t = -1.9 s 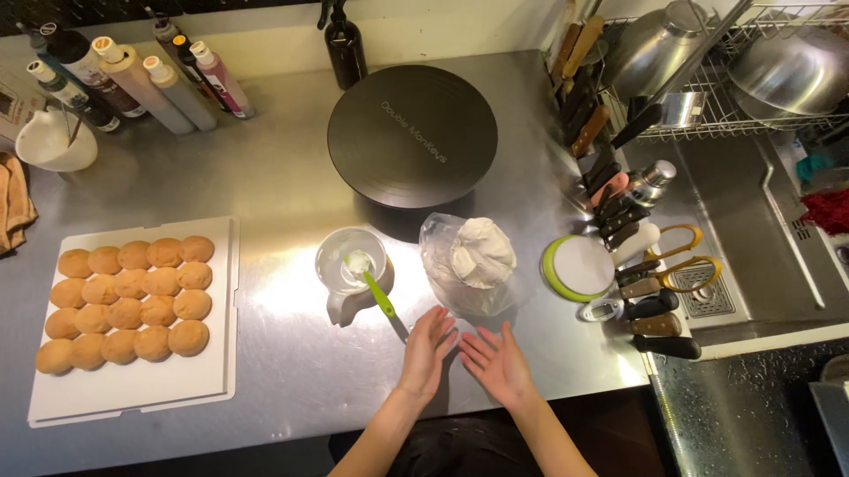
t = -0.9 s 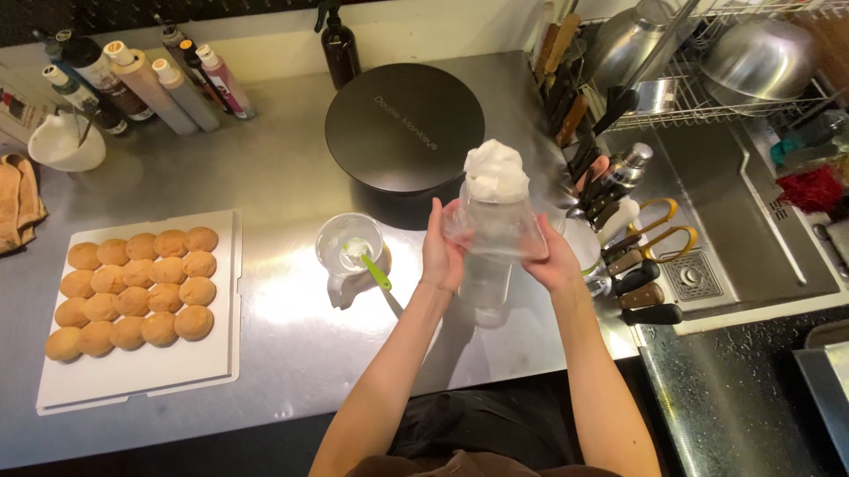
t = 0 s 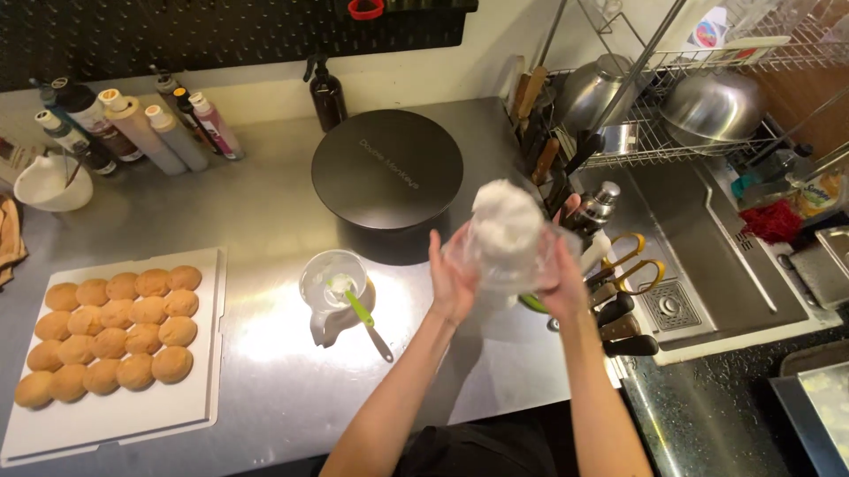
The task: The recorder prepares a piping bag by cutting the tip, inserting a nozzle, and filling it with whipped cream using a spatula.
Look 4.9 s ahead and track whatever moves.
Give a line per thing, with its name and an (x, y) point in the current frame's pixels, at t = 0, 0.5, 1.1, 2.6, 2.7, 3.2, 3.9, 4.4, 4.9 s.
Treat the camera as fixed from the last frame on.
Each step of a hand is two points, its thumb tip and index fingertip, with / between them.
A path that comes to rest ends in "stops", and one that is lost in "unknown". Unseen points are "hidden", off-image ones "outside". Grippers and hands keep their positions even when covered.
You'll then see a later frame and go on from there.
piping bag with whipped cream: (505, 236) (510, 259) (551, 153) (316, 218) (321, 221) (324, 229) (318, 206) (307, 202) (358, 229)
tall clear plastic container: (494, 298) (491, 279) (489, 256) stops
left hand: (433, 231)/(474, 221) (433, 231)/(479, 227) (441, 115)/(503, 99) (338, 156)/(334, 166) (344, 164)/(336, 172) (342, 178)/(336, 182) (315, 100)/(317, 122) (303, 188)/(302, 187) (365, 406)/(372, 382)
right hand: (564, 238)/(544, 226) (570, 253)/(542, 235) (655, 136)/(614, 104) (310, 196)/(319, 208) (311, 197)/(320, 209) (312, 202)/(322, 215) (300, 180)/(310, 203) (319, 212)/(319, 186) (359, 227)/(352, 216)

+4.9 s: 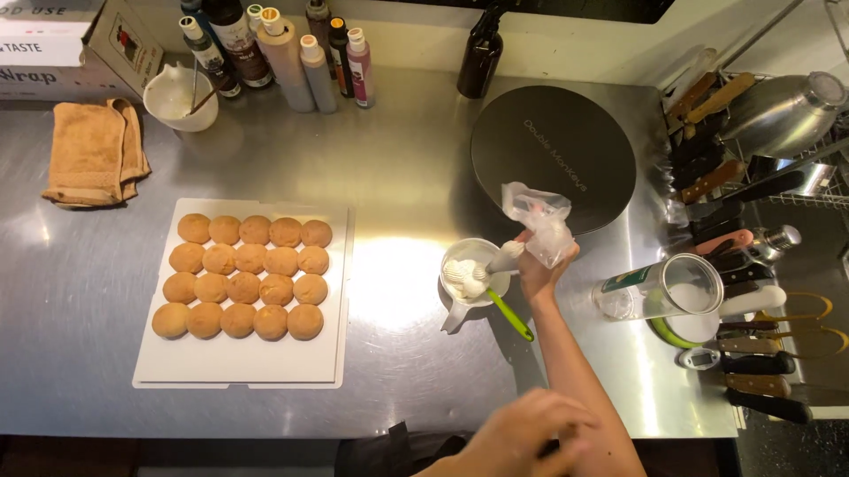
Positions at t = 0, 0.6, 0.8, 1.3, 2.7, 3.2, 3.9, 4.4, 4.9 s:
piping bag with whipped cream: (533, 232) (504, 205) (490, 200) (589, 273) (536, 317) (528, 322) (537, 278) (590, 351) (557, 358)
left hand: (577, 447)/(592, 427) (507, 247)/(476, 210) (467, 150)/(487, 151) (593, 270)/(597, 255) (588, 326)/(585, 356) (609, 378)/(602, 386) (517, 354)/(537, 331) (482, 289)/(501, 282) (472, 282)/(488, 278)
right hand: (527, 227)/(523, 214) (504, 224)/(508, 192) (491, 261)/(497, 218) (501, 234)/(495, 194) (503, 252)/(511, 201) (485, 240)/(501, 204) (546, 289)/(543, 286) (508, 299)/(513, 292) (491, 293)/(499, 288)

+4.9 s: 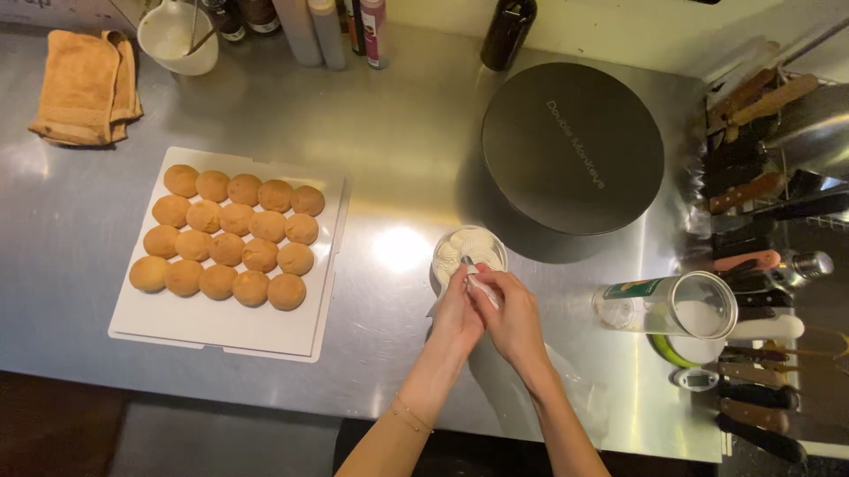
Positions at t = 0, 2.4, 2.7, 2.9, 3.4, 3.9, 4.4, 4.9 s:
large metal piping nozzle: hidden outside outside outside outside outside outside (593, 149)
left hand: (462, 268)/(480, 266) outside outside outside outside outside (722, 357)/(705, 313) outside

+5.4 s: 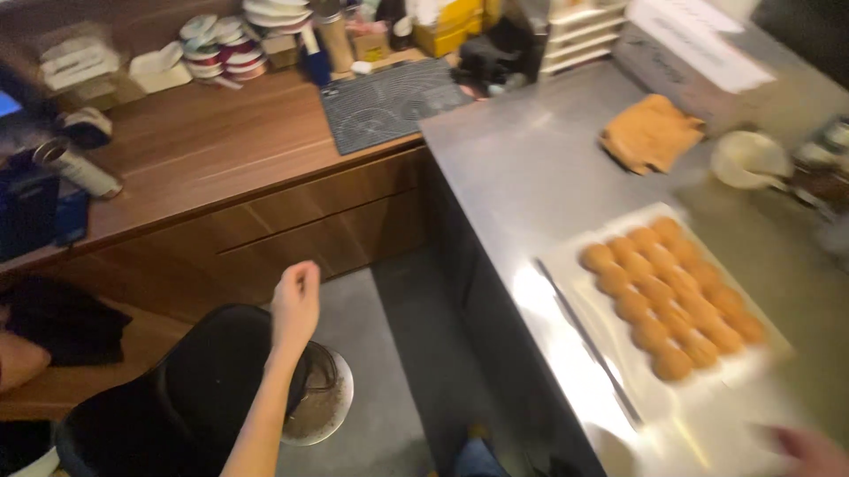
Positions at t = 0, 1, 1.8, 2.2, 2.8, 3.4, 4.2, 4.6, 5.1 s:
wooden desk drawer: (325, 232) (311, 197) (319, 235) (326, 247) (329, 245) (330, 248) (334, 251) stops
left hand: (316, 274)/(310, 266) (285, 226)/(263, 205) (269, 254)/(259, 262) (266, 263)/(264, 279) (268, 260)/(267, 274) (268, 265)/(266, 277) (270, 269)/(268, 281) stops

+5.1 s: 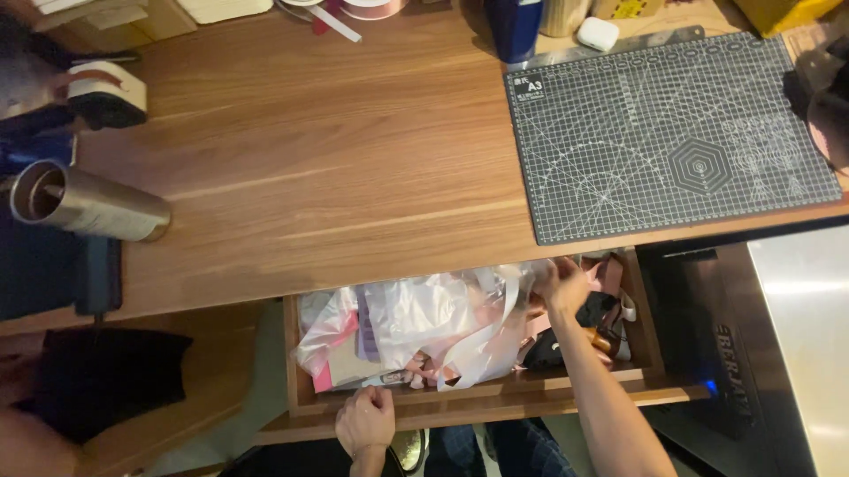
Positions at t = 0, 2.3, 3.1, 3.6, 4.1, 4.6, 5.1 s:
wooden desk drawer: (471, 355) (417, 366) (390, 351) hidden hidden hidden hidden
empty clear piping bag: hidden (503, 254) (427, 188) outside (717, 324) hidden hidden
left hand: (379, 387)/(375, 401) (403, 424)/(412, 396) (325, 170)/(340, 172) (247, 95)/(311, 86) (784, 110)/(801, 124) unknown
right hand: (550, 265)/(557, 261) (641, 206)/(594, 198) (576, 74)/(579, 37) outside unknown

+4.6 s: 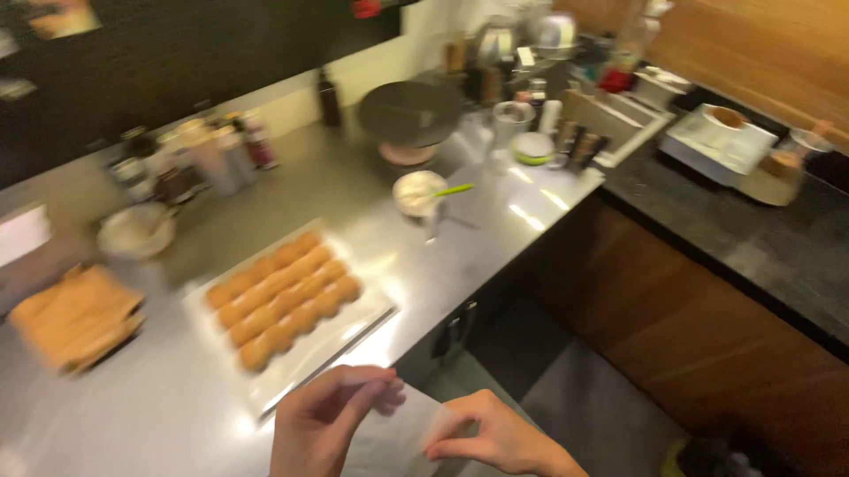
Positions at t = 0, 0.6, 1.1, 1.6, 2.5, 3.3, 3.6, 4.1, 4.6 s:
empty clear piping bag: (395, 437) (552, 229) (581, 142) (584, 131) (614, 123) (611, 121) (604, 124) (577, 140) (566, 159)
yellow-handled scissors: hidden (573, 68) (564, 90) (609, 41) (637, 66) (628, 74) (621, 73) (595, 79) (605, 71)
left hand: (378, 392)/(388, 382) (493, 190)/(501, 193) (568, 131)/(571, 133) (570, 111)/(564, 117) (588, 106)/(572, 115) (580, 107)/(569, 121) (573, 107)/(561, 120) (548, 121)/(535, 131) (535, 154)/(532, 159)
right hand: (433, 457)/(431, 449) (575, 194)/(572, 190) (564, 116)/(559, 113) (615, 62)/(596, 63) (625, 103)/(594, 122) (616, 111)/(588, 124) (610, 110)/(583, 124) (582, 115)/(564, 129) (606, 95)/(582, 93)

